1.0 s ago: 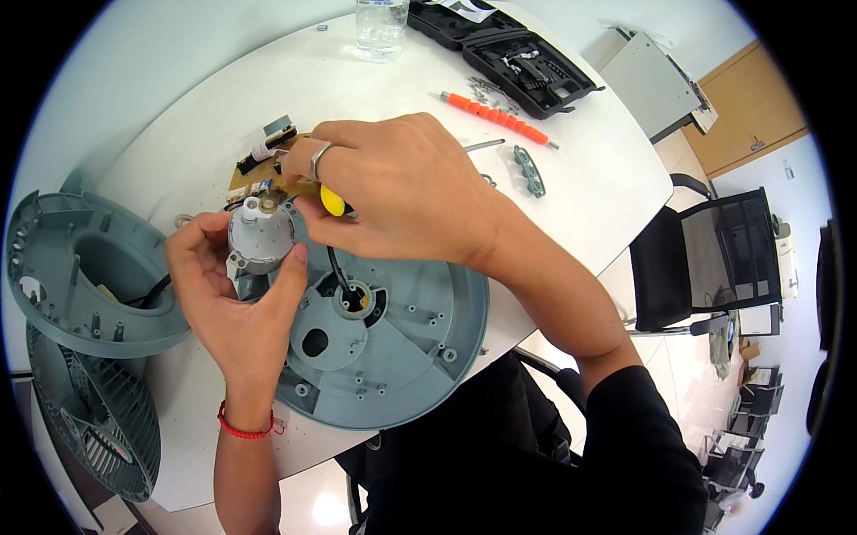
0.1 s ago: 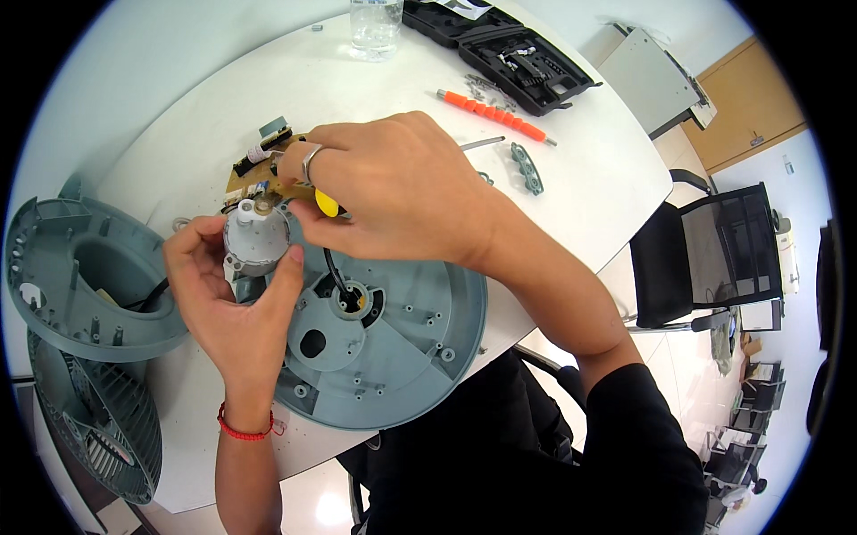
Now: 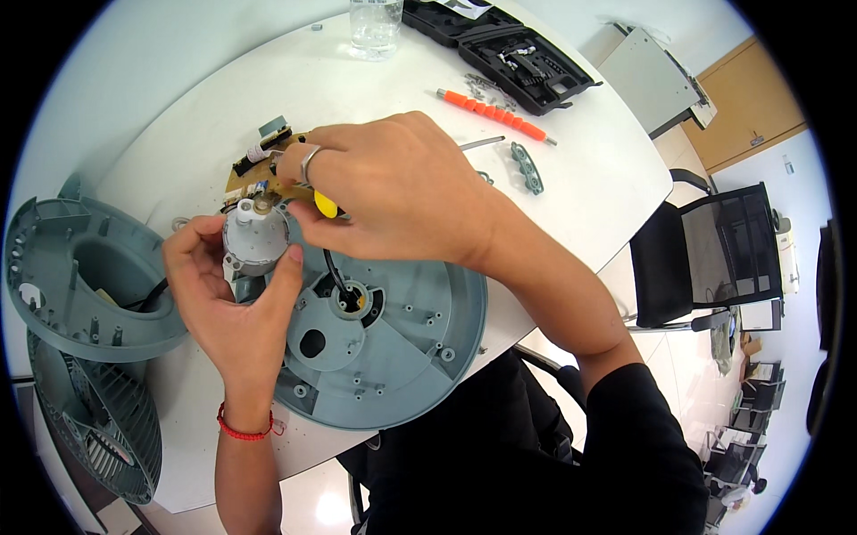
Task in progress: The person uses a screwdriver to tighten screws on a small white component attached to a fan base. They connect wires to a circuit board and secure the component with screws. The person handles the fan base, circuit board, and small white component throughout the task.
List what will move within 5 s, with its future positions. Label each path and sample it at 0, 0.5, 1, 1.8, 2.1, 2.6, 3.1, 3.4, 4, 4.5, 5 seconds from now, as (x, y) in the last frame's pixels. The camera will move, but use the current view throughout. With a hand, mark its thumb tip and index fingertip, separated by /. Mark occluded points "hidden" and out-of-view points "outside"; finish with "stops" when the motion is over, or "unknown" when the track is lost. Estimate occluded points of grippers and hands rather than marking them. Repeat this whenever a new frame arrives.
small metal screw: (482, 350) (482, 350) (482, 350) (482, 350) (482, 350) (482, 350) (477, 347) (497, 338) (377, 219) (301, 207) (294, 213)
left hand: (290, 250)/(221, 218) (290, 250)/(221, 218) (287, 254)/(224, 221) (272, 286)/(220, 242) (272, 274)/(231, 231) (311, 279)/(274, 235) (321, 280)/(282, 238) (326, 278)/(284, 235) (333, 271)/(290, 228) (335, 264)/(286, 219) (332, 263)/(283, 219)
right hand: (316, 211)/(302, 179) (315, 212)/(303, 178) (470, 32)/outside (713, 82)/(694, 70) (711, 255)/(701, 246) (629, 320)/(626, 318) (627, 316)/(622, 316) (644, 307)/(633, 307) (629, 233)/(605, 246) (588, 218)/(567, 232) (576, 215)/(554, 228)

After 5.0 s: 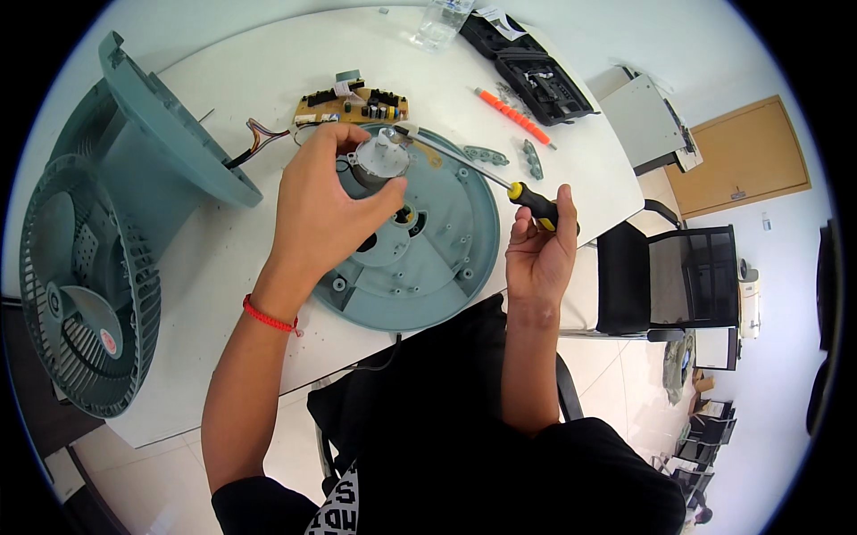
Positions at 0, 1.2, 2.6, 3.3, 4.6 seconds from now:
left hand: (395, 181)/(361, 140) (346, 245)/(354, 187) (360, 206)/(364, 184) (342, 204)/(352, 174) (352, 204)/(361, 180)
right hand: (571, 190)/(553, 199) (582, 218)/(566, 229) (585, 231)/(565, 236) (589, 249)/(575, 262) (630, 161)/(669, 165)

